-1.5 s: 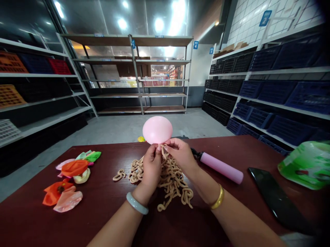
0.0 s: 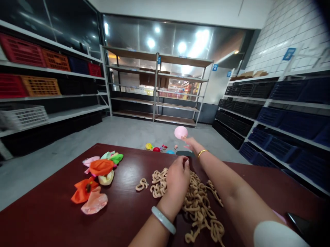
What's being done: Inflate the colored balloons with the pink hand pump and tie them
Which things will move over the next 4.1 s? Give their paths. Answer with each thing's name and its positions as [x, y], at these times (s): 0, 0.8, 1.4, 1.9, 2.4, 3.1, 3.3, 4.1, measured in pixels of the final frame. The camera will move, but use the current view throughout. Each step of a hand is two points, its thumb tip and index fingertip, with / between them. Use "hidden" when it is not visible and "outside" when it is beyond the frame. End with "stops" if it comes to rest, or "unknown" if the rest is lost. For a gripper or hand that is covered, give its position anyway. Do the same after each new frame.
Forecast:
pale yellow balloon: [106, 179] [105, 181] [165, 143] [194, 153] [196, 165] [161, 152] [153, 158] [166, 159]
pink hand pump: [278, 217] [278, 217] [278, 217] [278, 217] [278, 217] [218, 172] [209, 178] [217, 179]
left hand: [188, 161]/[190, 159] [171, 153]/[174, 149] [168, 151]/[159, 142] [189, 163]/[189, 157] [200, 167]/[199, 166] [161, 149]/[165, 148] [162, 148]/[165, 148] [181, 154]/[181, 155]
right hand: [181, 135]/[182, 135] [108, 186]/[112, 180] [167, 139]/[164, 143] [199, 149]/[197, 149] [224, 150]/[217, 149] [208, 175]/[208, 162] [199, 181]/[199, 168] [203, 184]/[202, 172]

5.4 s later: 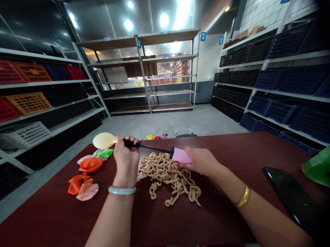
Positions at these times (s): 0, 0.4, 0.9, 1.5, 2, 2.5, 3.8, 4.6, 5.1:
pale yellow balloon: [104, 141] [136, 134] [126, 132] [122, 137] [130, 135] [112, 141] [127, 141] [109, 135] [138, 142]
pink hand pump: [183, 156] [178, 158] [178, 160] [184, 161] [180, 161] [185, 167] [194, 155] [193, 157] [191, 161]
left hand: [121, 135]/[124, 138] [154, 138]/[154, 137] [143, 135]/[144, 140] [141, 137]/[143, 142] [148, 138]/[148, 143] [130, 137]/[133, 142] [149, 139]/[150, 144] [135, 136]/[134, 140] [166, 145]/[166, 151]
right hand: [182, 165]/[185, 155] [177, 168]/[179, 155] [176, 171]/[177, 156] [183, 170]/[185, 161] [180, 173]/[178, 158] [186, 175]/[181, 169] [186, 160]/[189, 152] [184, 163]/[186, 155] [179, 167]/[182, 158]

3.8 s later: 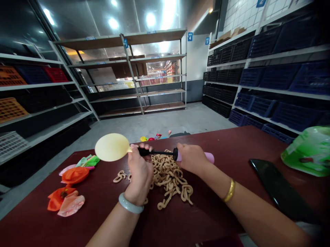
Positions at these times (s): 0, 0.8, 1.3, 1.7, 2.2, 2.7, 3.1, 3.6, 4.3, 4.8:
pale yellow balloon: [112, 147] [91, 142] [124, 147] [79, 146] [125, 147] [81, 134] [119, 137] [97, 138] [124, 143] [63, 154]
pink hand pump: [183, 155] [181, 158] [179, 162] [179, 158] [179, 162] [180, 158] [182, 158] [180, 157] [180, 157] [182, 153]
left hand: [137, 143]/[138, 147] [122, 141]/[121, 145] [155, 147]/[155, 153] [121, 139]/[119, 144] [154, 148]/[154, 152] [123, 134]/[124, 139] [150, 138]/[153, 146] [132, 137]/[135, 143] [156, 143]/[161, 150] [117, 137]/[122, 142]
right hand: [177, 160]/[180, 151] [175, 163]/[177, 155] [170, 168]/[172, 158] [172, 163]/[175, 155] [173, 167]/[174, 158] [172, 164]/[175, 155] [177, 163]/[177, 155] [173, 162]/[177, 155] [175, 162]/[177, 155] [176, 158]/[180, 150]

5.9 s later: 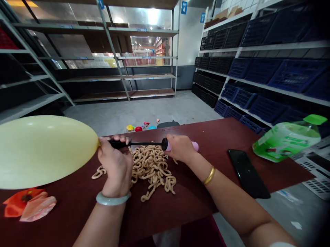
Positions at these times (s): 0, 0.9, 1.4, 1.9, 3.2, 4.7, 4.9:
pale yellow balloon: [44, 151] [28, 149] [70, 153] [17, 165] [35, 154] [98, 137] [100, 134]
pink hand pump: [172, 145] [170, 145] [167, 152] [169, 147] [172, 145] [171, 151] [170, 151]
left hand: [105, 136]/[111, 140] [94, 134]/[101, 139] [139, 141]/[145, 147] [89, 138]/[96, 141] [107, 137]/[111, 141] [143, 138]/[146, 143] [144, 138]/[147, 142]
right hand: [164, 151]/[168, 142] [162, 152]/[166, 141] [157, 158]/[161, 148] [162, 153]/[165, 144] [165, 152]/[168, 143] [160, 156]/[165, 150] [160, 156]/[165, 150]

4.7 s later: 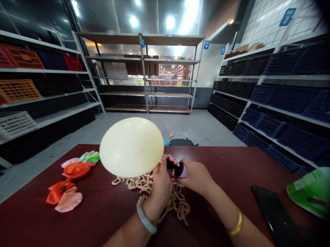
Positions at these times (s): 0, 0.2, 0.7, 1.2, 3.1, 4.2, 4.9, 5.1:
pale yellow balloon: [131, 147] [133, 145] [87, 148] [127, 146] [194, 140] [138, 118] [110, 131] [126, 131]
pink hand pump: [188, 172] [187, 171] [189, 170] [186, 172] [221, 180] stops
left hand: [166, 154]/[167, 159] [167, 154]/[168, 159] [131, 143]/[133, 148] [160, 153]/[161, 157] [184, 171]/[178, 177] [131, 145]/[135, 147] [120, 144]/[124, 147] [129, 144]/[133, 147]

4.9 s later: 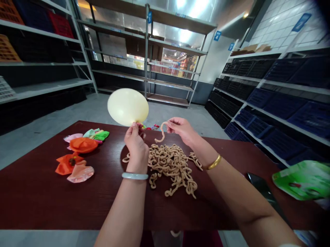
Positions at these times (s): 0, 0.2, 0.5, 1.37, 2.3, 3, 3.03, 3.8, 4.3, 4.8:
pale yellow balloon: [128, 107] [144, 110] [170, 114] [168, 118] [179, 111] [158, 112] [159, 113] [170, 112] [174, 112] [186, 118]
short beige cord: [162, 132] [170, 131] [169, 132] [169, 136] [173, 144] [167, 136] [167, 136] [166, 134] [168, 135] [176, 137]
left hand: [137, 122]/[139, 126] [147, 123]/[148, 126] [169, 131]/[169, 132] [171, 133]/[170, 134] [175, 133]/[173, 135] [162, 128]/[163, 132] [163, 129]/[163, 133] [176, 134]/[174, 134] [173, 136]/[170, 136] [176, 135]/[177, 136]
right hand: [167, 123]/[166, 125] [175, 120]/[173, 120] [175, 134]/[169, 133] [169, 138]/[166, 137] unknown

